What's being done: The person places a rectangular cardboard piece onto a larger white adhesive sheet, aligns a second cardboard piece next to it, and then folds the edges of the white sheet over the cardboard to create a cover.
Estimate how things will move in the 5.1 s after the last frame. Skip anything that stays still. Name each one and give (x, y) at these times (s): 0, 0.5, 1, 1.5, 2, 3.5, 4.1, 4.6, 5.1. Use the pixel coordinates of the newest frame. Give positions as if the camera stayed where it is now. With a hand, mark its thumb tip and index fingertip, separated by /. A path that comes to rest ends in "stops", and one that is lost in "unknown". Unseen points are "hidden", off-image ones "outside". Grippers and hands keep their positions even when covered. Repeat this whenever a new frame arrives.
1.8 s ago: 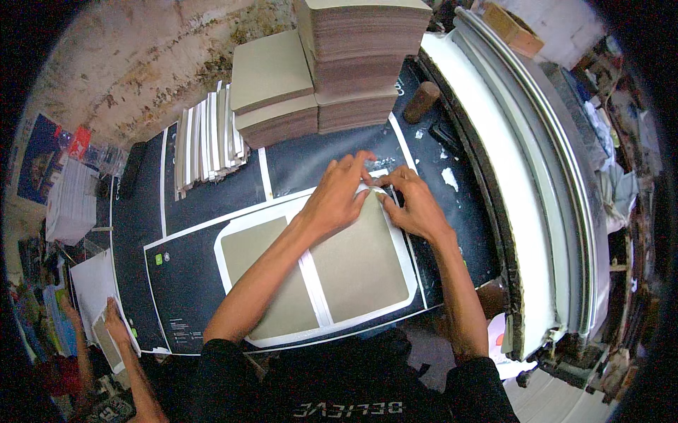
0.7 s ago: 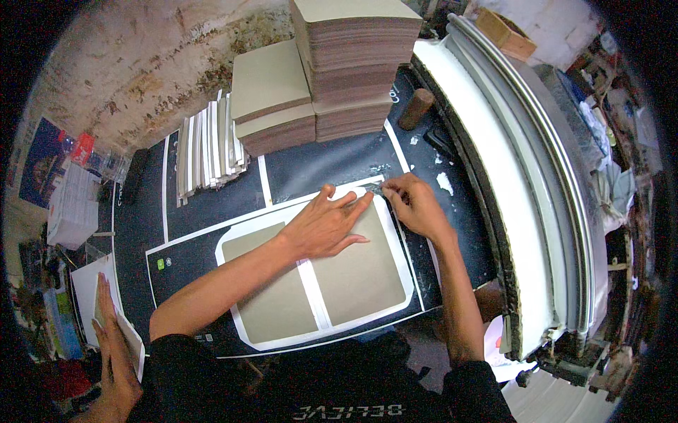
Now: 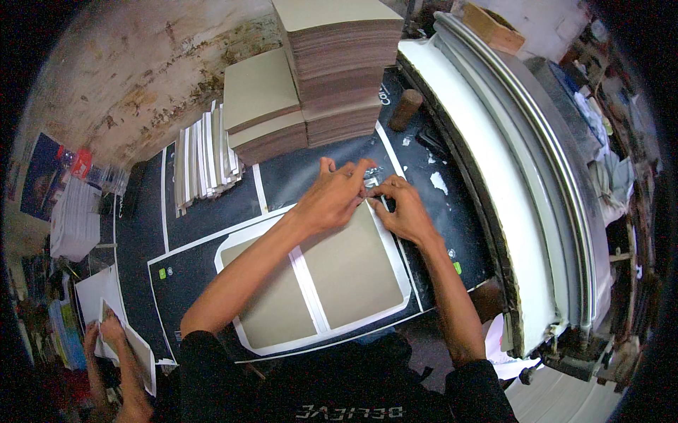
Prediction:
left hand: (358, 201)/(373, 167) (355, 206)/(373, 181) (353, 229)/(361, 195) (358, 198)/(378, 168) (356, 199)/(373, 171) (319, 273)/(305, 251) (253, 271)/(220, 246) (255, 268)/(222, 246) (244, 261)/(221, 243)
right hand: (373, 202)/(371, 193) (371, 200)/(370, 193) (381, 200)/(379, 188) (377, 203)/(378, 197) (375, 201)/(376, 195) (365, 226)/(364, 182) (353, 234)/(373, 171) (296, 268)/(272, 251) (242, 244)/(231, 237)

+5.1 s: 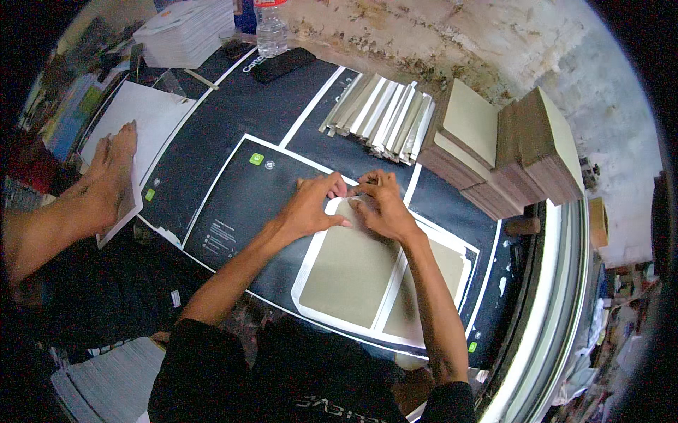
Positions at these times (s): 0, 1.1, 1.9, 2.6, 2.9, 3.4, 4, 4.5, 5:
left hand: (348, 221)/(343, 191) (335, 201)/(335, 168) (335, 200)/(327, 162) (331, 202)/(321, 164) (330, 201)/(320, 165) (328, 199)/(321, 167) (332, 203)/(323, 162) (342, 231)/(338, 179) (335, 237)/(317, 201)
right hand: (358, 207)/(353, 193) (354, 208)/(349, 195) (356, 225)/(351, 209) (353, 207)/(345, 196) (351, 208)/(344, 197) (352, 207)/(347, 197) (352, 233)/(351, 225) (366, 229)/(372, 176) (358, 226)/(358, 177)

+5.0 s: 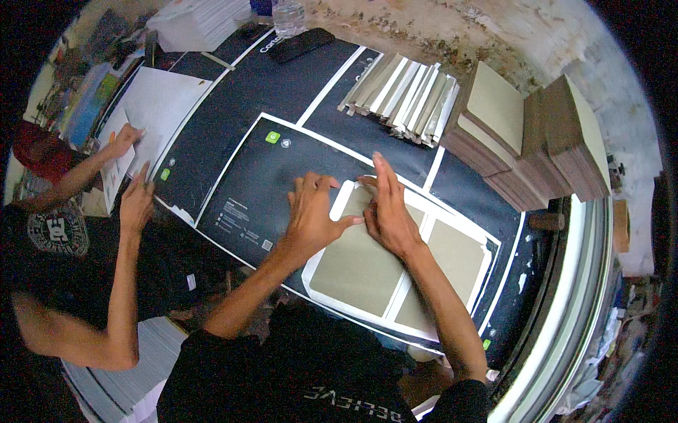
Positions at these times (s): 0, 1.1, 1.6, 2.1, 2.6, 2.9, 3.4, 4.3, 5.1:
left hand: (351, 219)/(332, 181) (357, 220)/(338, 164) (359, 221)/(340, 157) (357, 218)/(341, 155) (357, 216)/(342, 153) (358, 220)/(356, 170) (363, 222)/(373, 198) (417, 263)/(423, 222) (412, 257)/(421, 217)
right hand: (375, 208)/(375, 157) (368, 211)/(370, 160) (368, 213)/(370, 161) (365, 210)/(368, 159) (364, 208)/(365, 160) (419, 194)/(453, 164) (501, 270)/(510, 263) (499, 284)/(498, 281) (406, 296)/(415, 296)

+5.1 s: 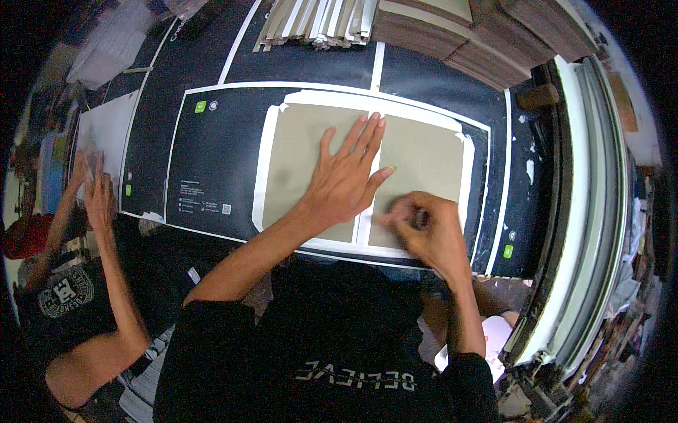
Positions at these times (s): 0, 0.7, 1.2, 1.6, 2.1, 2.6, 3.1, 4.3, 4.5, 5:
white cover sheet with two cardboard panels: (368, 174) (368, 174) (368, 174) (376, 175) (364, 173) (342, 168) (271, 165) (182, 159) stops
right hand: (395, 216)/(406, 212) (365, 238)/(383, 209) (443, 200)/(442, 188) (436, 166)/(489, 123) (429, 172)/(486, 121) (501, 163)/(511, 162) (483, 166)/(488, 159) (504, 164)/(504, 158) (516, 163)/(511, 158) (455, 128)/(454, 122)

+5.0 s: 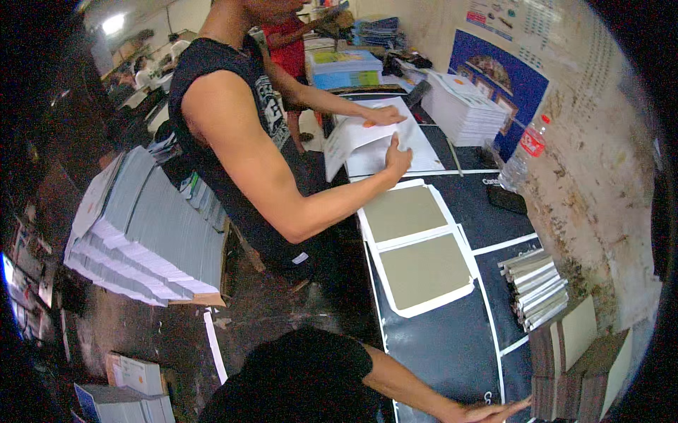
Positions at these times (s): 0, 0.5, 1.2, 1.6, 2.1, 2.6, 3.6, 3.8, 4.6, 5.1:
black smartphone: (506, 200) (506, 200) (503, 204) (503, 199) (506, 204) (493, 199) (509, 370) (512, 392) (504, 394) (504, 395)
left hand: (498, 421)/(508, 412) (527, 246)/(518, 238) (483, 213)/(488, 179) (488, 209)/(492, 179) (505, 212)/(494, 183) (499, 223)/(489, 188) (479, 384)/(498, 347) (482, 400)/(505, 368) (475, 398)/(501, 368) (476, 399)/(503, 369)
right hand: (493, 405)/(495, 403) (494, 397)/(494, 403) (495, 402)/(491, 409) (495, 403)/(493, 407) (494, 404)/(492, 408) (495, 404)/(494, 407) (525, 407)/(527, 395) (517, 415)/(523, 412) (513, 418)/(513, 417) (512, 416)/(514, 416)

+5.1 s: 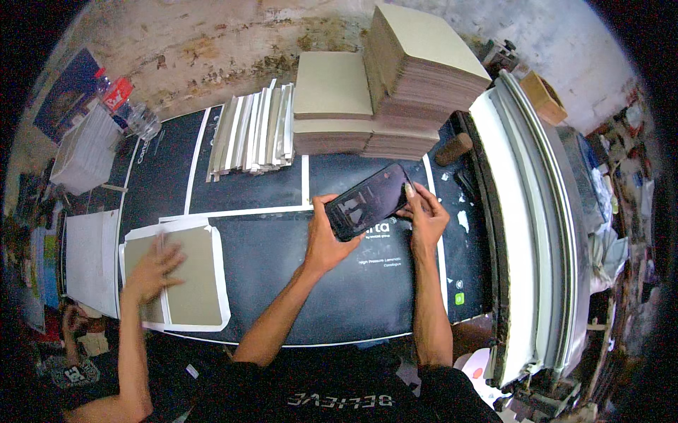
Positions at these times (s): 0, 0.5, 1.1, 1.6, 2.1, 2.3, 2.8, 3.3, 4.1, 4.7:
black smartphone: (369, 202) (219, 141) (181, 129) hidden hidden hidden hidden hidden hidden hidden
white sheet with printed logos: (480, 375) (480, 375) (480, 375) (480, 375) (474, 399) (477, 392) (565, 404) (592, 271) (576, 235) (571, 240)
left hand: (361, 235)/(333, 196) (239, 166)/(193, 162) (206, 139)/(166, 145) (259, 155)/(243, 150) (346, 213)/(337, 215) (344, 214)/(335, 215) (462, 252)/(447, 250) (570, 235)/(556, 251) (531, 251)/(548, 239) (537, 259)/(555, 256)
right hand: (407, 189)/(411, 183) (412, 187)/(407, 184) (398, 199)/(399, 198) (404, 323)/(404, 330) (445, 373)/(462, 375) (450, 375)/(455, 375) (581, 405)/(590, 400) (575, 274)/(576, 254) (562, 239)/(574, 222) (558, 242)/(569, 225)

